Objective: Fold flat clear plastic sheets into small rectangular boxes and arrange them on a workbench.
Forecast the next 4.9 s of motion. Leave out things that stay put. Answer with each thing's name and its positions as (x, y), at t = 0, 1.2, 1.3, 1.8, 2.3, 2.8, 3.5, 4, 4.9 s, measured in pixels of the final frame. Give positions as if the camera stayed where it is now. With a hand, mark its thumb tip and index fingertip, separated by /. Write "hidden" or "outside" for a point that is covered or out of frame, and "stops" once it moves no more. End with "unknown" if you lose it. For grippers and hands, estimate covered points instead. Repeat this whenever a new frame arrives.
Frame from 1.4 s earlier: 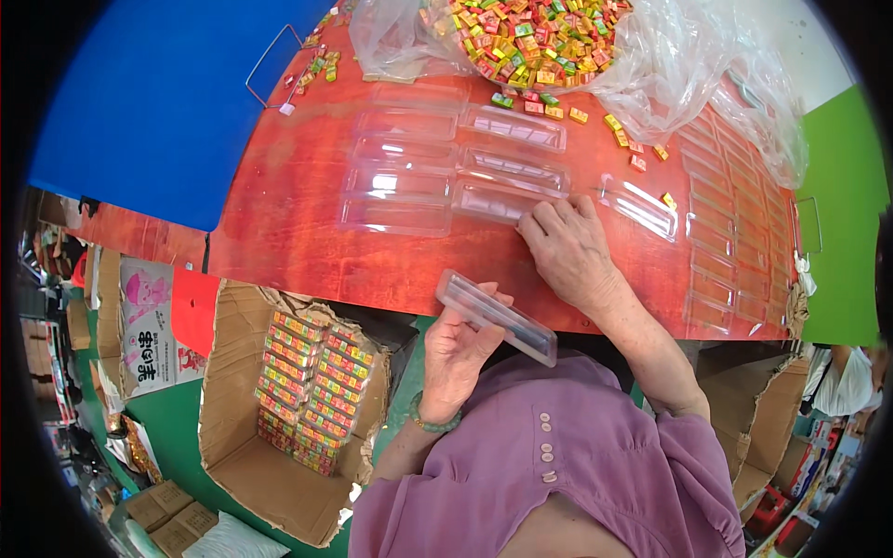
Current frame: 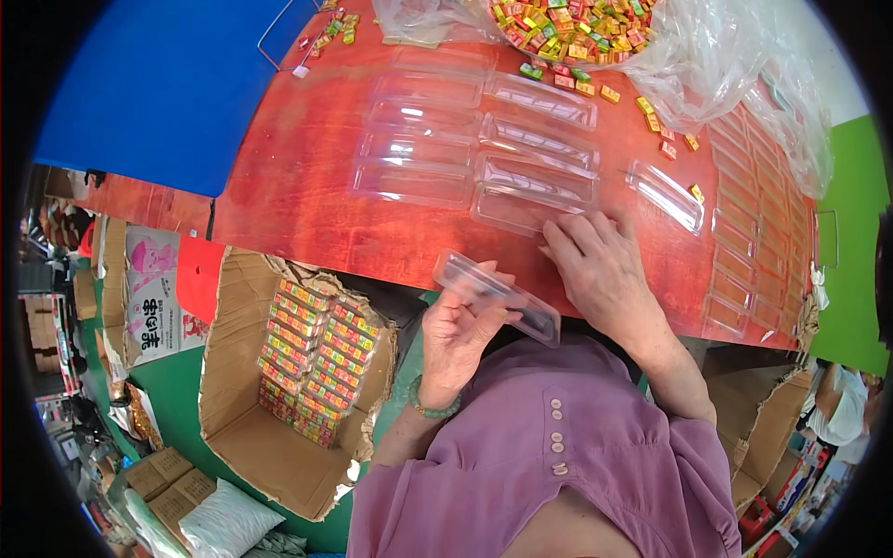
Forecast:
stack of clear plastic trays: (498, 297) (491, 324) (485, 326) (438, 322) (433, 311) (391, 319) (391, 314) (438, 307) (815, 117)
clear plastic tray: hidden hidden hidden (516, 275) (513, 263) (459, 272) (393, 217) (411, 186) (411, 186)
left hand: (498, 307)/(492, 264) (520, 370)/(516, 308) (513, 369)/(511, 313) (458, 343)/(440, 290) (438, 330)/(431, 281) (390, 338)/(380, 296) (384, 327)/(385, 283) (444, 324)/(411, 282) (612, 273)/(633, 234)
right hand: (555, 251)/(557, 233) (528, 375)/(523, 368) (525, 374)/(520, 368) (556, 301)/(554, 295) (543, 296)/(548, 288) (506, 298)/(501, 287) (431, 257)/(429, 234) (474, 341)/(468, 329) (828, 121)/(816, 119)

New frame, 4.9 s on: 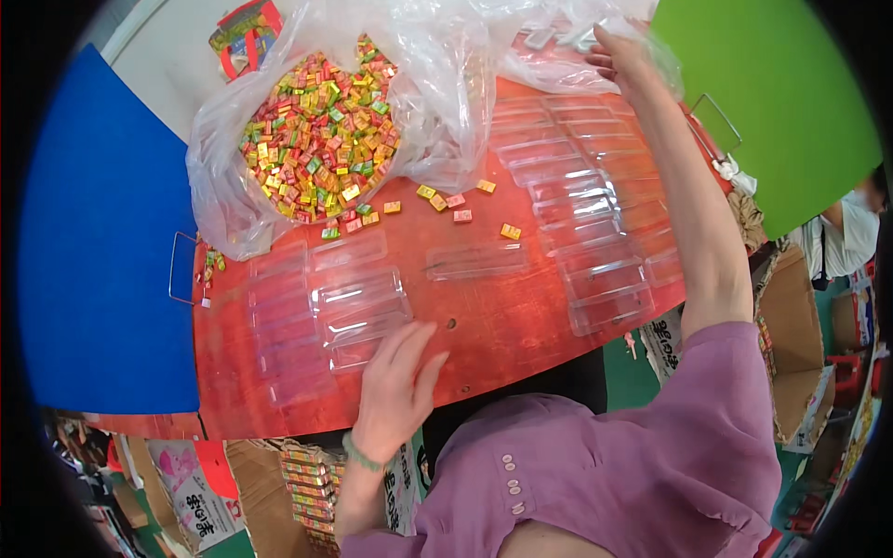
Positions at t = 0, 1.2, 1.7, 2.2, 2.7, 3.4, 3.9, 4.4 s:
clear plastic bag of colorful candies: (328, 133) (318, 143) (319, 144) (315, 143) (313, 155) (321, 147) (332, 143) (319, 140)
left hand: (434, 367)/(426, 332) (430, 221)/(426, 210) (409, 152)/(393, 140) (393, 139)/(388, 141) (420, 148)/(416, 147) (429, 158)/(426, 154) (430, 165)/(432, 158) (405, 164)/(413, 154)
right hand: (595, 29)/(587, 40) (459, 200)/(476, 176) (433, 142)/(437, 132) (431, 98)/(408, 106) (427, 90)/(402, 88) (402, 93)/(412, 83) (416, 83)/(414, 80) (431, 134)/(454, 134)

